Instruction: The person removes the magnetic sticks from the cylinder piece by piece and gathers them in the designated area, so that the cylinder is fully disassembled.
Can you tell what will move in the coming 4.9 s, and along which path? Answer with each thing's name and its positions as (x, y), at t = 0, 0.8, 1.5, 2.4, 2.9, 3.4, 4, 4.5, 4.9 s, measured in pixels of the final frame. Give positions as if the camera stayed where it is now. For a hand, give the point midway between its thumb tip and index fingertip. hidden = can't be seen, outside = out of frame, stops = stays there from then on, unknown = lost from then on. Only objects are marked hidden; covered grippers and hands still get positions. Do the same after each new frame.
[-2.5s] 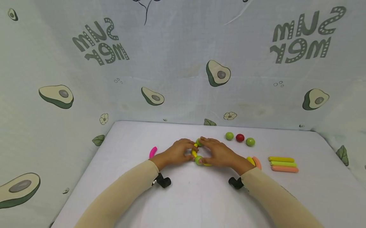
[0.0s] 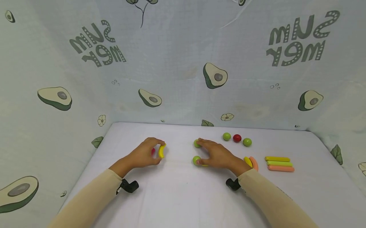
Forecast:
yellow curved magnetic stick: (162, 151) (149, 152) (145, 154) stops
green magnetic ball: hidden (196, 161) (196, 161) (195, 161) (191, 160) (190, 160) (188, 159) (188, 158) (185, 155)
left hand: (169, 153) (157, 153) (152, 156) (156, 151) (175, 157) (189, 161) (196, 161) (196, 161) (193, 157)

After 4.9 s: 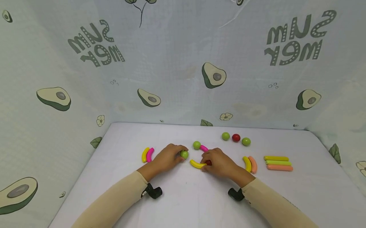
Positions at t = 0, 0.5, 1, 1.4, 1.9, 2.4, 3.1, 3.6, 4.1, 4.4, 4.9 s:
green magnetic ball: (184, 155) (178, 146) (171, 138) (164, 134) (161, 132) (158, 130) stops
left hand: (193, 156) (186, 148) (178, 139) (172, 135) (167, 133) (165, 131) (162, 131) (161, 131) (165, 130) (175, 137) (189, 155)

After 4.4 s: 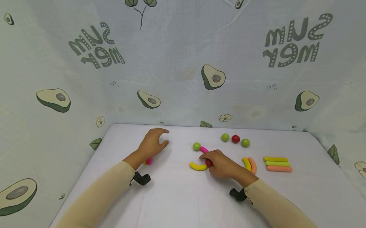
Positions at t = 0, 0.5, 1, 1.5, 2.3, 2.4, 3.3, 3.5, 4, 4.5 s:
yellow curved magnetic stick: (198, 167) (191, 163) (189, 161) (190, 160) (190, 159) (190, 159) (184, 156) (180, 153) (168, 150) (159, 149)
red magnetic ball: (209, 163) (203, 164) (198, 167) stops
green magnetic ball: (197, 147) (200, 145) (207, 150) (208, 149) (205, 149) stops
pink curved magnetic stick: (205, 150) (206, 151) (204, 165) stops
left hand: (175, 138) (189, 156) (197, 166) (199, 165) (198, 164) (198, 164) (192, 162) (188, 160) (175, 157) (165, 155)
right hand: (213, 165) (209, 166) (205, 169) (207, 169) stops

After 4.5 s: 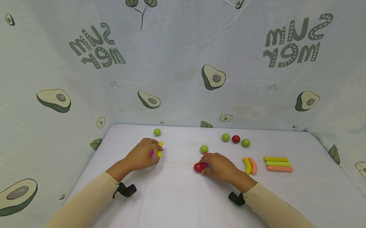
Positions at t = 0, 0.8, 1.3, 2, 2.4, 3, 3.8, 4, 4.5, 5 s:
yellow curved magnetic stick: (160, 149) (145, 150) (139, 153) (139, 156) stops
green magnetic ball: (204, 149) (204, 149) (204, 149) (204, 149) (204, 149) (204, 149) (203, 149) (201, 149) (197, 151) (197, 151)
left hand: (166, 155) (151, 158) (145, 160) (146, 158) (147, 157) (150, 153) (187, 168) (194, 170) (204, 173) (204, 174)

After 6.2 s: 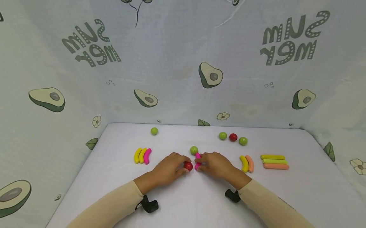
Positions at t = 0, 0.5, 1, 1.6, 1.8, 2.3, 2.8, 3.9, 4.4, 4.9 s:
red magnetic ball: (188, 166) (178, 151) (166, 141) (154, 133) (152, 132) (147, 130) stops
left hand: (196, 168) (185, 153) (172, 142) (161, 135) (158, 133) (152, 130) (150, 131) (151, 131) (156, 129) (181, 139)

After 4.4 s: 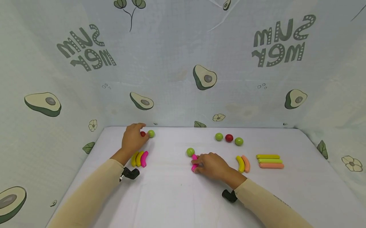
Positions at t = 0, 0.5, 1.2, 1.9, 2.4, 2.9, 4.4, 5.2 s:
green magnetic ball: (190, 152) (190, 152) (190, 152) (190, 152) (191, 151) (191, 152) (156, 129) (138, 129)
left hand: (153, 131) (177, 140) (195, 152) (198, 153) (198, 153) (198, 153) (162, 131) (143, 129)

